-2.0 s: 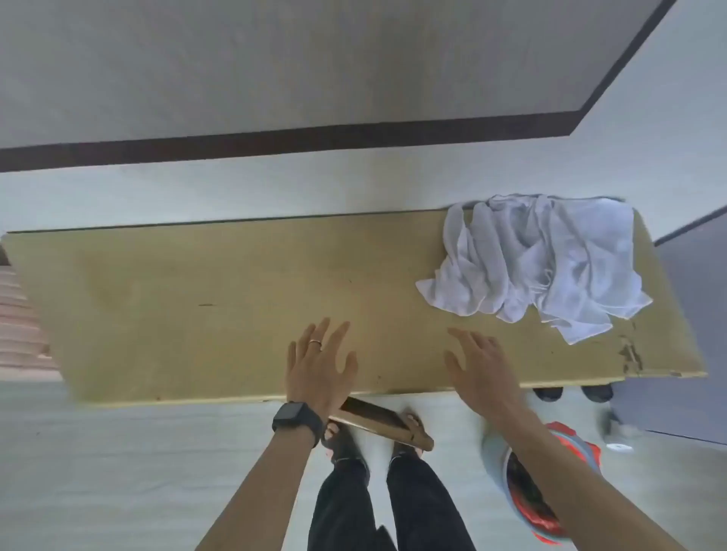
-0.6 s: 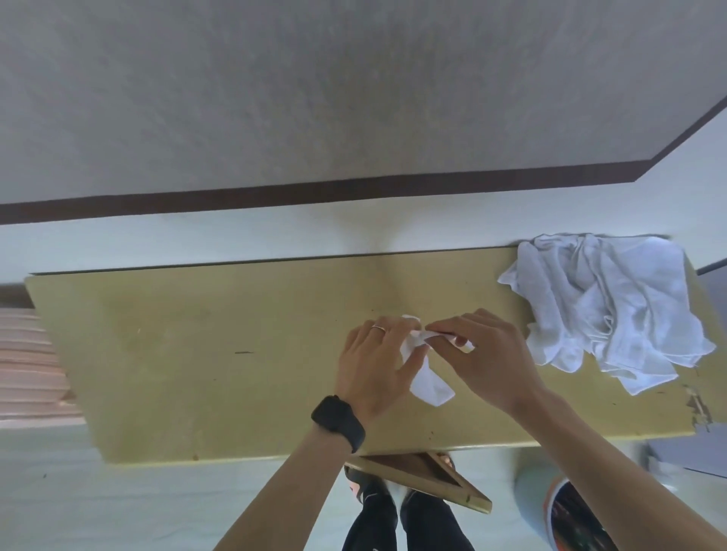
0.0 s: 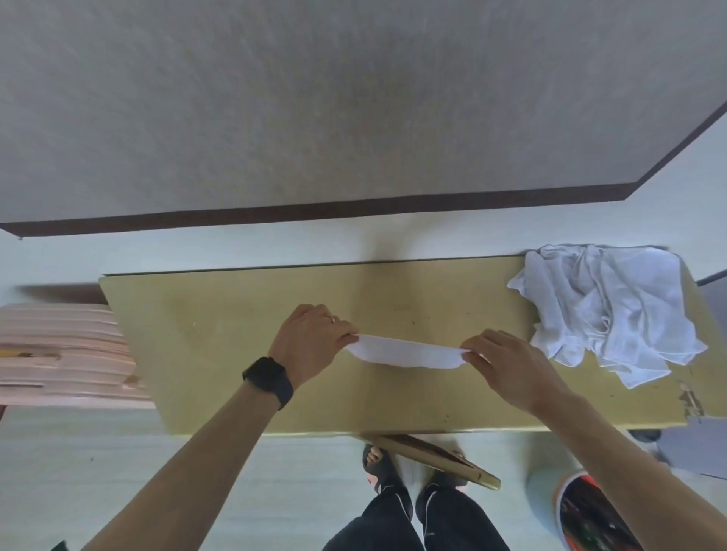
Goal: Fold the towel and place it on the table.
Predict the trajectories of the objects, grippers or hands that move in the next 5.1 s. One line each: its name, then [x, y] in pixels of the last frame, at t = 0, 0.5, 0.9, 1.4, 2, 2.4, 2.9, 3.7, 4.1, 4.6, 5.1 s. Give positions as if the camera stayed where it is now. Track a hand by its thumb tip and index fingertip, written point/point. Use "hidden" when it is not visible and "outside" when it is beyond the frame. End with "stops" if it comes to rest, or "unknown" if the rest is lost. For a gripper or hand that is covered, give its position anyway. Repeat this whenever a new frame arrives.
small white towel: [407, 353] [397, 306] [389, 286] [395, 392] [393, 371] [393, 371] [390, 371] [390, 358] [387, 349] [390, 376] [387, 360]
left hand: [350, 337]/[351, 337] [320, 276]/[323, 275] [308, 315]/[320, 303] [323, 476]/[341, 454] [339, 349]/[337, 347] [338, 345]/[339, 343] [342, 350]/[337, 338] [367, 381]/[364, 365] [370, 400]/[369, 380] [351, 431]/[373, 425] [372, 389]/[369, 386]
right hand: [469, 355]/[465, 353] [473, 284]/[470, 282] [462, 313]/[460, 306] [464, 446]/[460, 447] [445, 345]/[446, 344] [445, 342]/[442, 338] [445, 344]/[451, 338] [406, 342]/[407, 323] [399, 367]/[404, 339] [420, 429]/[410, 418] [411, 387]/[410, 385]

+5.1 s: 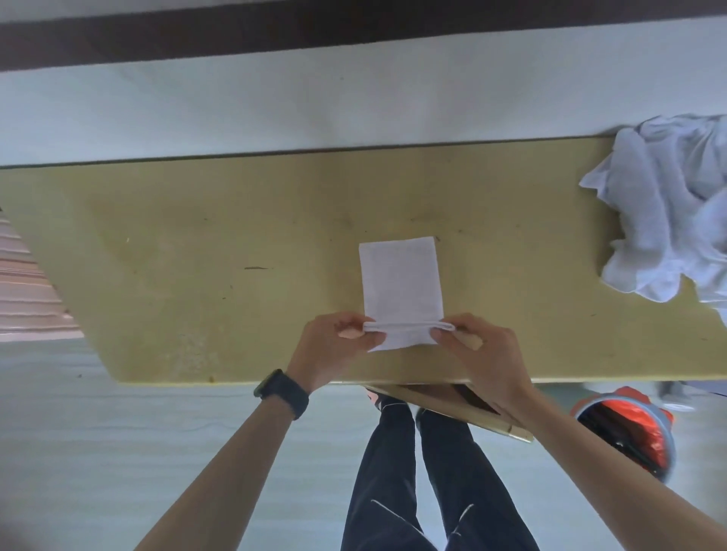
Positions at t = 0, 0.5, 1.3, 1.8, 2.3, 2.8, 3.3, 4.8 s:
small white towel: [402, 293] [402, 280] [405, 277] [402, 282] [402, 293] [405, 297] [390, 249] hidden
left hand: [382, 334]/[377, 329] [368, 245]/[367, 253] [383, 262]/[365, 237] [396, 291]/[382, 248] [375, 286]/[349, 279] [382, 285]/[369, 282] [322, 243]/[336, 245] unknown
right hand: [436, 331]/[435, 328] [435, 238]/[431, 244] [431, 252]/[441, 239] [413, 287]/[427, 250] [424, 286]/[454, 265] [420, 285]/[427, 285] [447, 215]/[441, 225] unknown

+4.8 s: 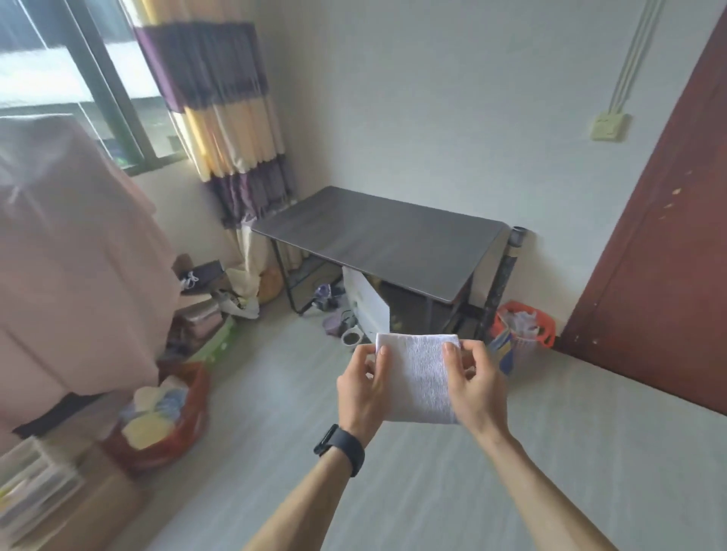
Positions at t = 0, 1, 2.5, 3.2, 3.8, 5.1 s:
small white towel: [417, 377] [281, 213] [308, 228] [309, 235] [309, 235] hidden
left hand: [386, 348]/[389, 362] [260, 195]/[263, 203] [303, 209]/[303, 213] [303, 221]/[307, 216] [303, 218]/[310, 214] [307, 305]/[320, 307]
right hand: [448, 348]/[451, 359] [289, 190]/[291, 195] [316, 211]/[314, 215] [310, 220]/[318, 219] [311, 212]/[320, 216] [207, 328]/[210, 341]

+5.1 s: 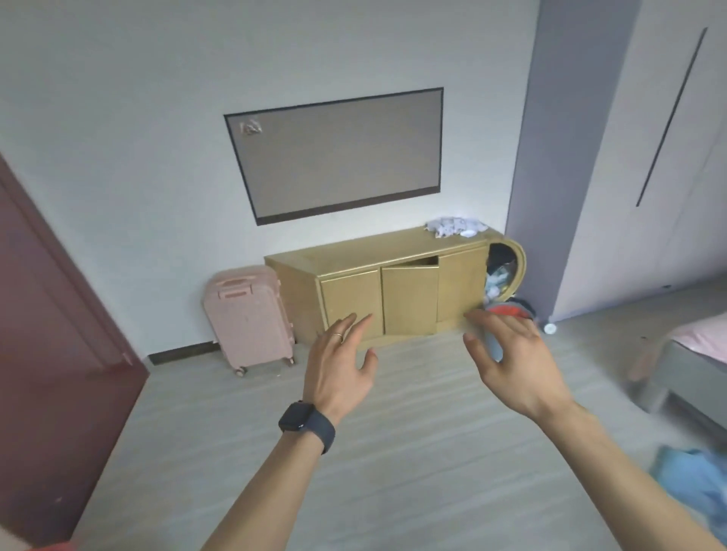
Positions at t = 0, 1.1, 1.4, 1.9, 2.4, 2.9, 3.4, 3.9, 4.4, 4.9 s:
small white towel: [438, 228] [438, 228] [438, 228] [438, 228] [438, 228] [434, 221] [425, 209] [408, 200] [405, 201] [416, 203]
left hand: [370, 349]/[369, 315] [413, 205]/[412, 197] [412, 209]/[411, 202] [417, 220]/[415, 218] [418, 240]/[413, 236] [420, 229]/[414, 226] [423, 193]/[419, 197] [402, 184]/[402, 187] [390, 189]/[388, 188] [407, 184]/[404, 188]
right hand: [469, 337]/[466, 320] [456, 201]/[455, 198] [444, 206]/[443, 204] [441, 220]/[440, 219] [439, 232]/[436, 229] [436, 220]/[433, 219] [420, 196]/[418, 196] [416, 189]/[418, 189] stops

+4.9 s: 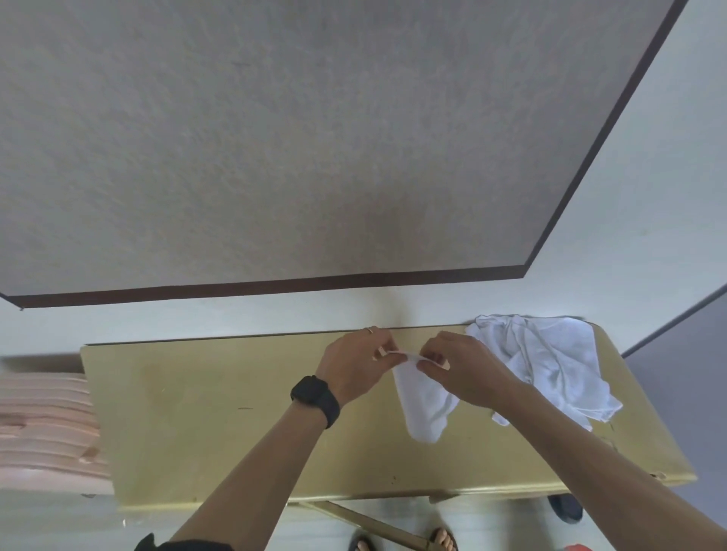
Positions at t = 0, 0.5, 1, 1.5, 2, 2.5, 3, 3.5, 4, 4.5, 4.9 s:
small white towel: [424, 396] [373, 369] [357, 336] [355, 407] [357, 434] [360, 426] [359, 425] [357, 425] [360, 410] [362, 415] [369, 444]
left hand: [401, 349]/[391, 352] [313, 338]/[318, 338] [293, 327]/[297, 325] [302, 465]/[304, 455] [311, 454]/[313, 454] [311, 400]/[314, 398] [312, 399]/[313, 399] [310, 406]/[309, 405] [338, 454]/[336, 463] [350, 491]/[354, 454] [333, 487]/[349, 493]
right hand: [420, 360]/[424, 364] [433, 350]/[428, 349] [418, 316]/[415, 316] [415, 449]/[413, 447] [410, 448]/[411, 451] [403, 394]/[402, 392] [403, 392]/[403, 393] [384, 428]/[390, 419] [367, 404]/[367, 387] [384, 492]/[388, 453] [400, 495]/[391, 490]

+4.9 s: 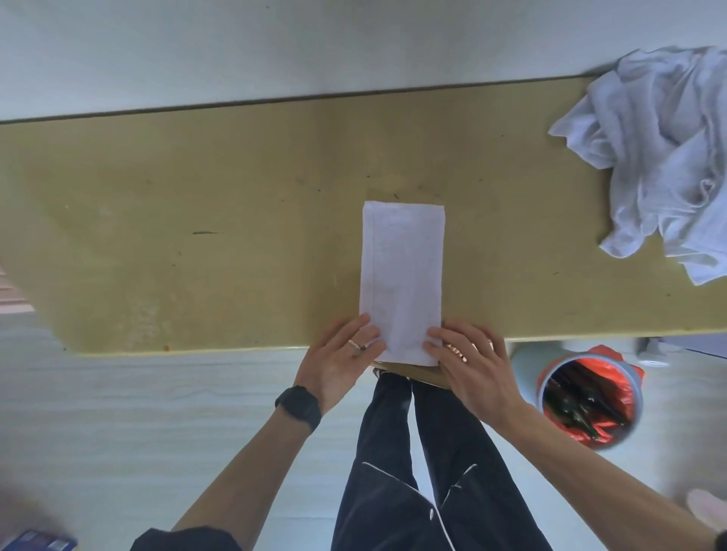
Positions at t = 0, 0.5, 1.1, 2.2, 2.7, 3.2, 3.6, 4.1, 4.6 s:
small white towel: [402, 283] [404, 250] [401, 238] [400, 260] [399, 301] [400, 303] [405, 285] hidden hidden
left hand: [351, 338]/[374, 342] [384, 261]/[377, 257] [370, 202]/[366, 208] [390, 272]/[380, 228] [370, 292]/[343, 279] [373, 288]/[360, 286] [371, 280]/[362, 277] unknown
right hand: [444, 345]/[432, 340] [450, 264]/[443, 269] [442, 205]/[442, 219] [414, 270]/[431, 231] [424, 299]/[459, 281] [425, 294]/[428, 294] [438, 274]/[442, 274] unknown

